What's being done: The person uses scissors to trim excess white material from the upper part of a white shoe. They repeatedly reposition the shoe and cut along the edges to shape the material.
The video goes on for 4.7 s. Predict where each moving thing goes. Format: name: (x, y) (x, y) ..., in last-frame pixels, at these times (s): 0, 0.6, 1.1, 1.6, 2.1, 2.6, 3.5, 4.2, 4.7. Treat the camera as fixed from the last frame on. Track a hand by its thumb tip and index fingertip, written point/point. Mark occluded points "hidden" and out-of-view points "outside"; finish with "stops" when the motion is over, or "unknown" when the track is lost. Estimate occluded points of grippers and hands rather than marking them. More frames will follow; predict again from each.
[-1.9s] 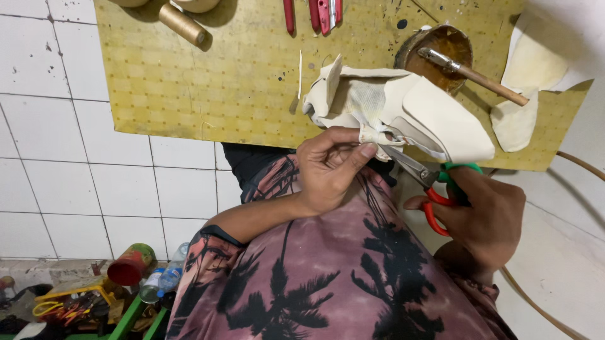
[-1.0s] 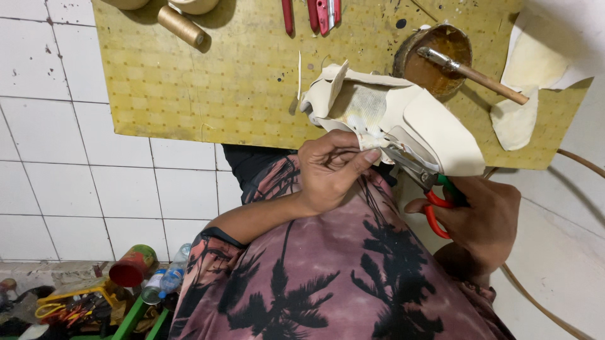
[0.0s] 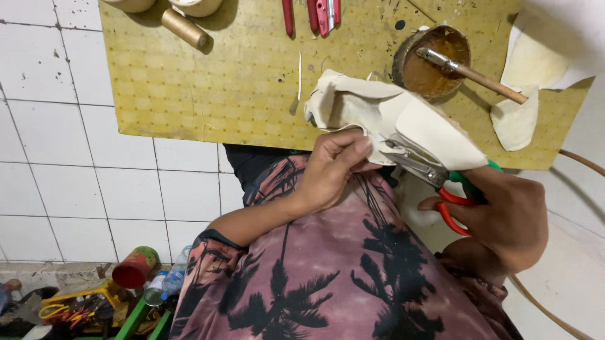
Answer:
scissors with red and green handles: (437, 177) (447, 179) (445, 173) (439, 170) (438, 171) (434, 175) (428, 178) (425, 180) (425, 185)
left hand: (370, 143)/(367, 163) (380, 146)/(382, 150) (378, 148)/(374, 147) (372, 147)/(367, 144) (376, 155)/(368, 142) (380, 153)/(372, 146) (384, 153)/(377, 148) (379, 153)/(369, 148) (382, 161)/(374, 152)
right hand: (423, 204)/(453, 187) (434, 214)/(471, 186) (437, 201)/(455, 184) (449, 183)/(445, 187) (435, 190)/(450, 181) (424, 201)/(448, 181) (420, 204)/(439, 188) (419, 208)/(428, 164) (423, 211)/(431, 166)

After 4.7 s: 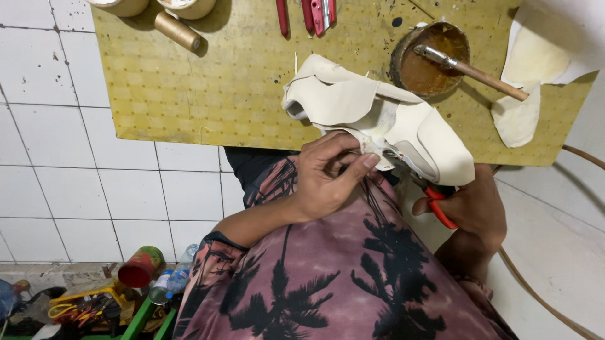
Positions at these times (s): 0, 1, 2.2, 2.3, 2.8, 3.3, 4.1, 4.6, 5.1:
white shoe: (380, 117) (374, 119) (365, 121) (364, 121) (363, 120) (358, 119) (358, 119) (344, 106) (312, 100)
scissors with red and green handles: (423, 181) (425, 194) (401, 185) (400, 185) (398, 185) (395, 185) (395, 185) (420, 185) (409, 122)
left hand: (375, 158)/(368, 150) (373, 160)/(363, 155) (362, 161)/(355, 157) (362, 162)/(355, 158) (361, 161)/(353, 160) (357, 161)/(347, 161) (357, 157)/(347, 158) (336, 131)/(326, 137) (306, 122)/(312, 115)
right hand: (421, 208)/(429, 162) (414, 210)/(432, 179) (382, 213)/(396, 169) (384, 217)/(398, 174) (379, 222)/(391, 183) (375, 222)/(385, 190) (377, 221)/(389, 201) (417, 205)/(423, 209) (382, 171)/(389, 130)

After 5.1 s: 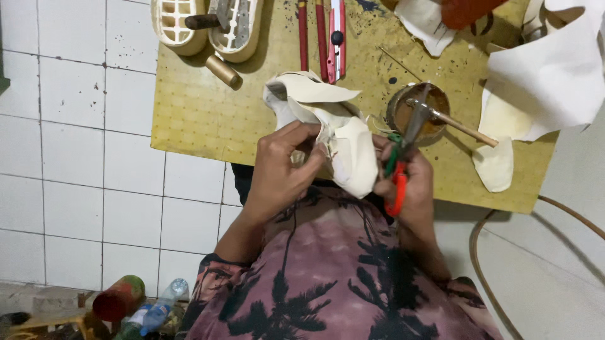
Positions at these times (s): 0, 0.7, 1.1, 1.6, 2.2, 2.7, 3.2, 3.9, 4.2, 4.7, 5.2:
white shoe: (327, 127) (276, 93) (256, 83) (299, 111) (305, 136) (305, 137) (313, 141) (308, 134) stops
scissors with red and green handles: (403, 153) (373, 128) (390, 110) (377, 105) (366, 130) (373, 140) (384, 154) (351, 197) (350, 194) stops
left hand: (322, 141)/(327, 137) (300, 142)/(296, 116) (291, 144)/(270, 120) (307, 142)/(300, 129) (316, 177)/(300, 151) (322, 176)/(312, 141) (323, 171)/(305, 132) (320, 165)/(305, 143) (321, 166)/(306, 144) (319, 165)/(302, 145) (322, 169)/(307, 149)
right hand: (380, 189)/(386, 161) (320, 170)/(332, 138) (339, 135)/(356, 121) (335, 130)/(352, 119) (333, 153)/(346, 142) (335, 157)/(351, 148) (363, 171)/(366, 164) (355, 209)/(354, 229) (349, 210)/(350, 220) (351, 211)/(355, 220) (350, 208)/(354, 215)

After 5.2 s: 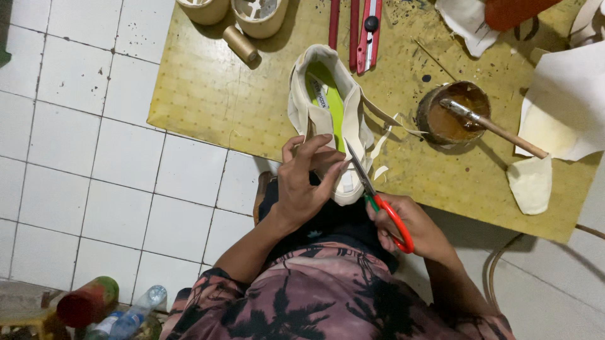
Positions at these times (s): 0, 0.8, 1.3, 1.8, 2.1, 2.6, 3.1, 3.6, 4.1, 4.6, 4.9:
white shoe: (331, 121) (329, 124) (331, 127) (333, 129) (348, 156) (351, 145) (356, 145) stops
scissors with red and green handles: (373, 195) (371, 181) (415, 154) (403, 125) (413, 127) (417, 184) (410, 195) stops
left hand: (345, 164)/(332, 136) (347, 173)/(343, 146) (367, 240)/(364, 236) (307, 171)/(303, 161) (355, 147)/(372, 134) (373, 151)/(384, 132) (381, 146)/(391, 131) (387, 143)/(386, 128) (387, 143)/(382, 125) (388, 142)/(385, 127) (390, 142)/(388, 126)
right hand: (371, 214)/(373, 224) (379, 200)/(371, 211) (364, 169)/(391, 163) (364, 141)/(383, 133) (374, 145)/(395, 138) (392, 199)/(414, 200) (406, 210)/(418, 205) (408, 218)/(419, 206) (409, 215)/(420, 211) stops

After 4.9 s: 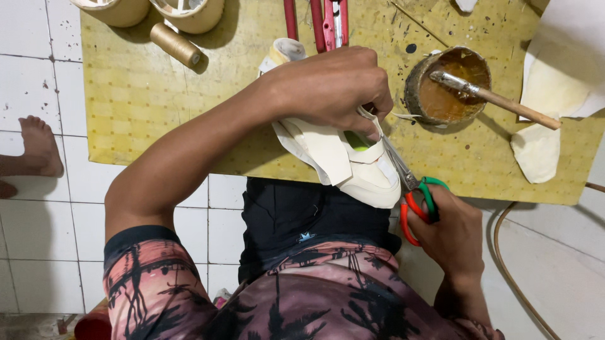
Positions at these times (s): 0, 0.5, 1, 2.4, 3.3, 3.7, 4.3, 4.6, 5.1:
scissors with red and green handles: (411, 182) (411, 181) (411, 178) (411, 175) (411, 175) (411, 170) stops
left hand: (377, 140)/(372, 120) (376, 141)/(369, 121) (375, 140)/(369, 122) (373, 141)/(355, 116) (367, 118)/(369, 109) (369, 119)/(368, 108) (369, 122)/(365, 107) (370, 124)/(358, 104) (368, 126)/(356, 109)
right hand: (412, 207)/(422, 204) (418, 209)/(421, 202) (417, 202)/(422, 196) (415, 193)/(423, 185) (416, 194)/(421, 191) (418, 185)/(420, 188) (416, 185)/(421, 182) (422, 181)/(422, 181) (421, 189)/(423, 174)

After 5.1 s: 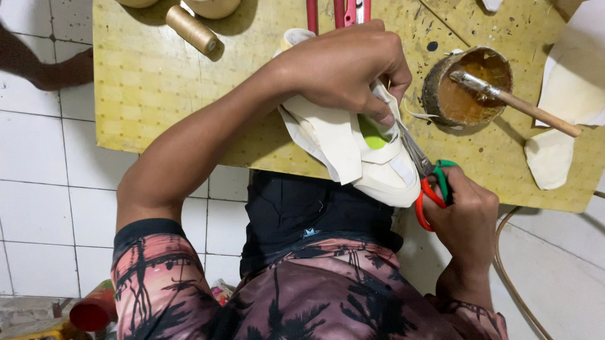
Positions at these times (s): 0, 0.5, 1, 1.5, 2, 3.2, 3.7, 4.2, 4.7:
white shoe: (351, 133) (355, 150) stops
scissors with red and green handles: (425, 169) (427, 184) (428, 182) (429, 180) (428, 177) (424, 170) stops
left hand: (387, 125)/(377, 106) (396, 140)/(383, 128) (396, 141)/(386, 131) (395, 143)/(385, 132) (394, 142)/(387, 133) (391, 147)/(388, 129) (390, 148)/(389, 128) (385, 132)/(414, 103) (387, 129)/(439, 78)
right hand: (433, 190)/(436, 175) (436, 202)/(436, 200) (437, 198)/(438, 200) (436, 198)/(439, 188) (442, 194)/(443, 196) (432, 186)/(436, 182) (425, 183)/(437, 185) (429, 180)/(437, 184) (427, 185)/(435, 184)

